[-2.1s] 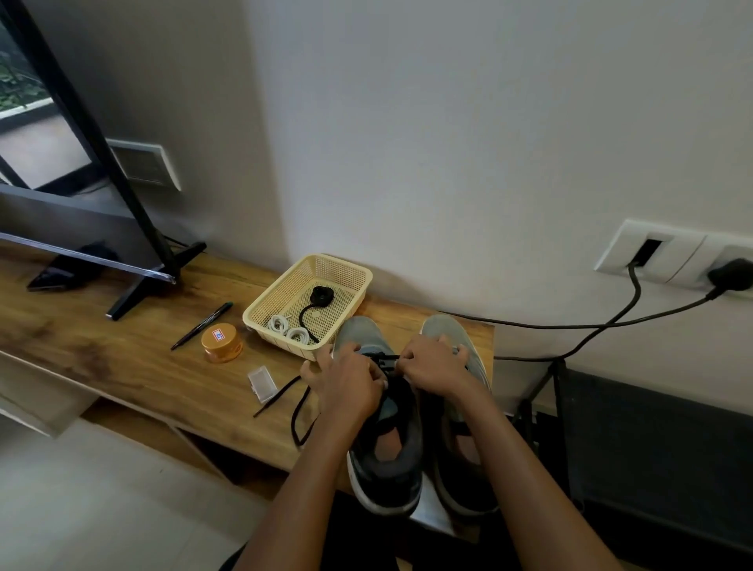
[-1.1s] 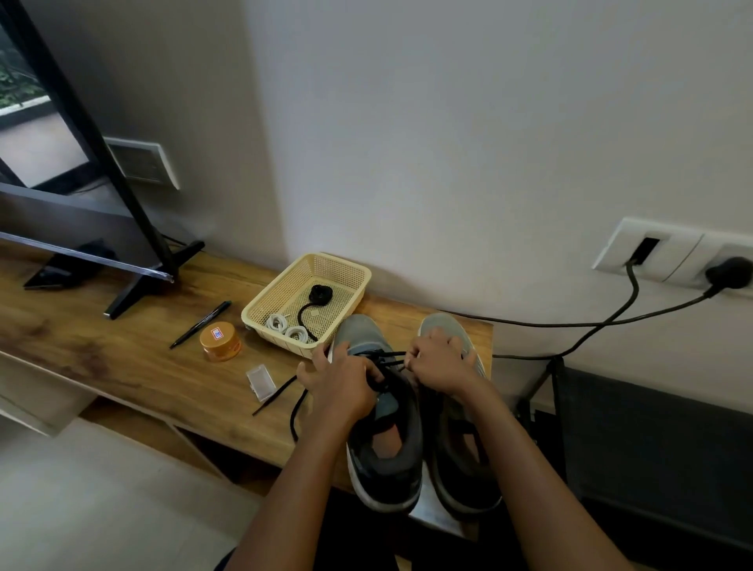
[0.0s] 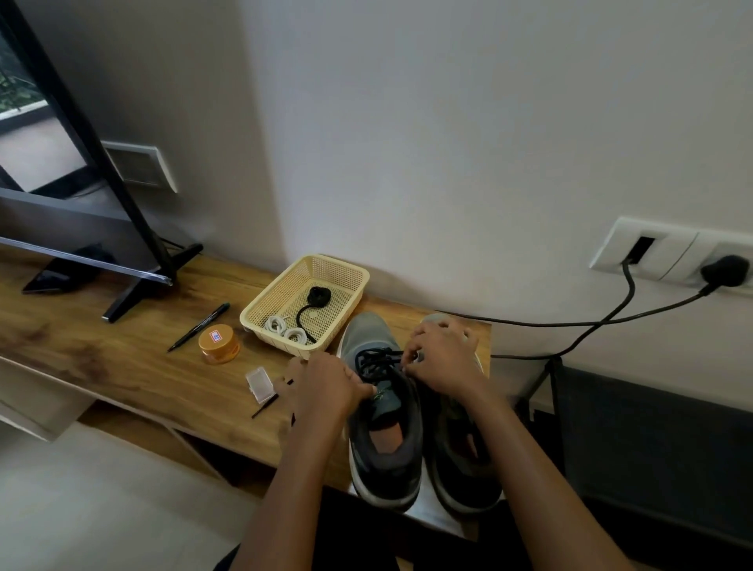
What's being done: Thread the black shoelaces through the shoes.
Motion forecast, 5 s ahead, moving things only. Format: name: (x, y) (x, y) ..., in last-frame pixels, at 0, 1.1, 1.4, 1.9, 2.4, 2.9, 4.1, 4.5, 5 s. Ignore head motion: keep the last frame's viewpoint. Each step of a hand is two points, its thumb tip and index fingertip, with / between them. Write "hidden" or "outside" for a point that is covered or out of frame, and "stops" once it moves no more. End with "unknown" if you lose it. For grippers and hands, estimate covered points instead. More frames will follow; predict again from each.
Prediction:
black shoelace: (380, 359) (381, 359) (379, 362) (377, 362) (377, 364) (379, 365) (454, 302) (403, 318) (381, 368)
left hand: (373, 382)/(354, 388) (367, 376)/(346, 375) (368, 376)/(346, 374) (366, 377)/(342, 378) (355, 356)/(348, 372) (344, 376)/(362, 382) (493, 207)/(512, 198) (437, 238)/(451, 239) (368, 384)/(359, 396)
right hand: (402, 359)/(398, 361) (438, 342)/(433, 349) (503, 322)/(497, 326) (417, 353)/(416, 357) (426, 343)/(411, 337) (410, 356)/(390, 360) (515, 210)/(524, 139) (424, 227)/(437, 198) (392, 335)/(386, 334)

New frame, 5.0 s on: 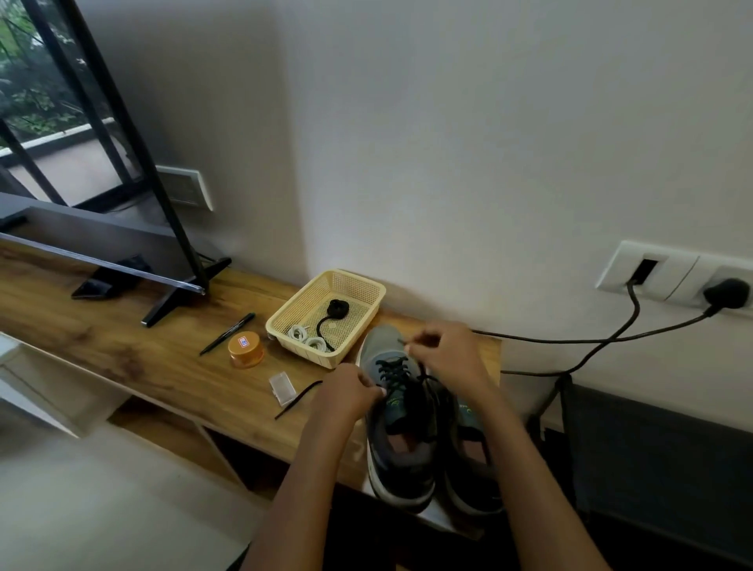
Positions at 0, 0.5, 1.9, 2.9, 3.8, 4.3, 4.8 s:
left hand: (384, 389)/(376, 400) (378, 398)/(374, 401) (376, 387)/(377, 387) (317, 376)/(308, 378) (357, 376)/(358, 348) (376, 396)/(374, 398) (372, 388)/(369, 396)
right hand: (408, 344)/(402, 342) (397, 378)/(398, 383) (393, 374)/(396, 370) (423, 384)/(432, 388) (422, 372)/(428, 374) (411, 358)/(427, 363) (408, 358)/(417, 353)

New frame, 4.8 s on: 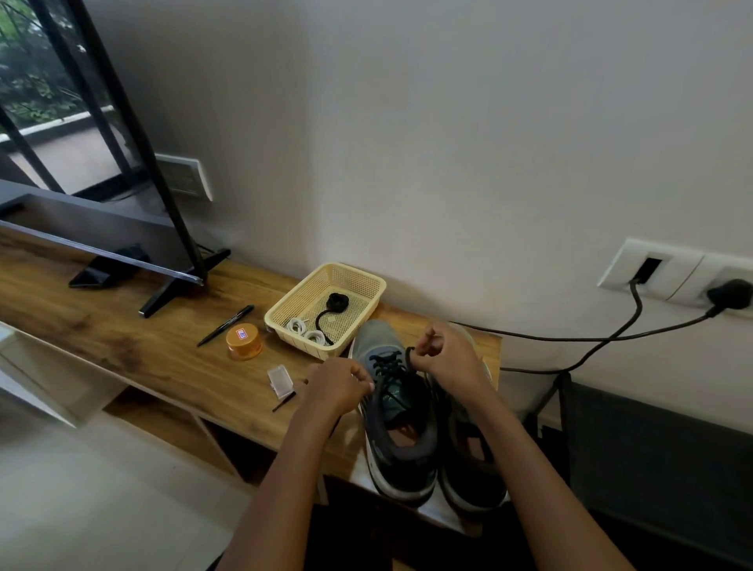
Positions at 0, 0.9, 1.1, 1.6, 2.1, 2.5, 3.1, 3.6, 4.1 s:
black shoelace: (389, 370) (387, 370) (389, 369) (381, 373) (389, 370) (387, 371) (388, 367) (377, 348) (385, 344)
left hand: (371, 382)/(368, 391) (346, 370)/(352, 364) (370, 373)/(373, 377) (297, 383)/(285, 385) (371, 385)/(366, 388) (352, 381)/(373, 383) (366, 368)/(356, 382) (368, 291)/(385, 302) (347, 280)/(362, 293)
right hand: (407, 353)/(417, 348) (415, 368)/(419, 366) (417, 366)/(419, 371) (417, 372)/(421, 375) (405, 375)/(418, 373) (412, 376)/(416, 374) (417, 325)/(420, 350) (373, 325)/(366, 325) (389, 331)/(381, 314)

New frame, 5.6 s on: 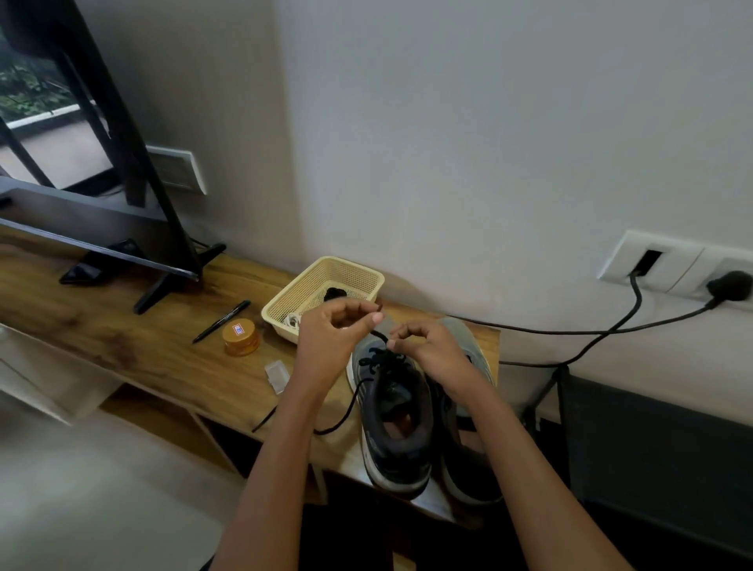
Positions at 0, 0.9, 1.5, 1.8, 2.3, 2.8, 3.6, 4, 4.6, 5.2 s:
black shoelace: (381, 356) (411, 356) (402, 365) (402, 364) (401, 363) (403, 360) (400, 357) (394, 361) (403, 362) (394, 364)
left hand: (381, 314)/(379, 307) (409, 354)/(409, 359) (398, 378)/(403, 389) (400, 380)/(402, 391) (397, 377)/(400, 395) (401, 367)/(403, 379) (402, 369)/(408, 381) (375, 394)/(391, 376) (378, 399)/(398, 369) (382, 376)/(351, 363)
right hand: (383, 339)/(391, 345) (423, 342)/(423, 352) (416, 373)/(415, 371) (413, 373)/(415, 369) (430, 372)/(419, 378) (432, 375)/(430, 380) (420, 363)/(409, 366) (425, 358)/(419, 371) (524, 351)/(526, 353) (429, 361)/(420, 364)

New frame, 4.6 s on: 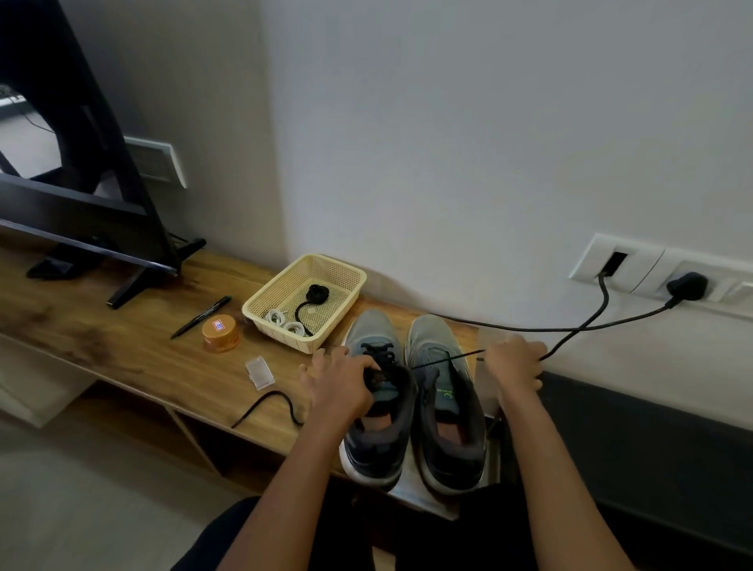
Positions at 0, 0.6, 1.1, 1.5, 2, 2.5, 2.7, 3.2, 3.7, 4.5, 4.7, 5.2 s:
left hand: (359, 393)/(379, 364) (363, 371)/(333, 358) (363, 373)/(340, 365) (349, 359)/(354, 358) (330, 373)/(341, 376) (346, 367)/(348, 371) (337, 371)/(350, 372) (327, 375)/(350, 376) (333, 314)/(338, 343) (376, 289)/(394, 306) (371, 293)/(392, 304) (365, 380)/(368, 385)
right hand: (500, 347)/(502, 349) (409, 357)/(400, 359) (511, 346)/(500, 346) (428, 350)/(412, 344) (442, 345)/(426, 347) (419, 355)/(410, 353) (409, 355)/(394, 356) (419, 350)/(394, 351) (416, 328)/(412, 332) (375, 311)/(369, 302) (373, 303)/(377, 300) (395, 338)/(395, 338)

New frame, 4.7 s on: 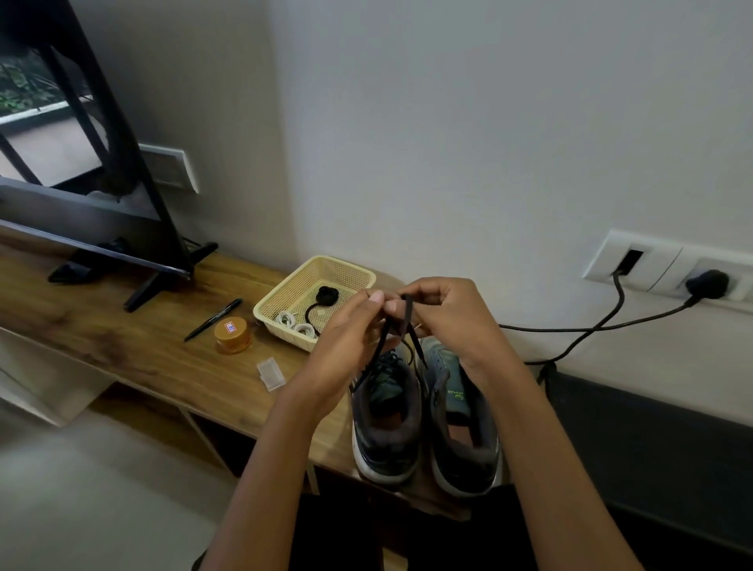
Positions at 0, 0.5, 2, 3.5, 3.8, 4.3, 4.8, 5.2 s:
black shoelace: (387, 347) (383, 358) stops
left hand: (381, 294)/(401, 305) (376, 381)/(378, 386) (362, 374)/(375, 376) (376, 374)/(360, 366) (378, 395)/(345, 345) (370, 379)/(363, 371) (372, 369)/(364, 374) (384, 387)/(361, 371)
right hand: (383, 304)/(386, 300) (405, 339)/(405, 339) (391, 398)/(383, 398) (395, 370)/(396, 358) (394, 379)/(394, 352) (374, 372)/(384, 370) (382, 386)/(383, 384) (398, 386)/(394, 397)

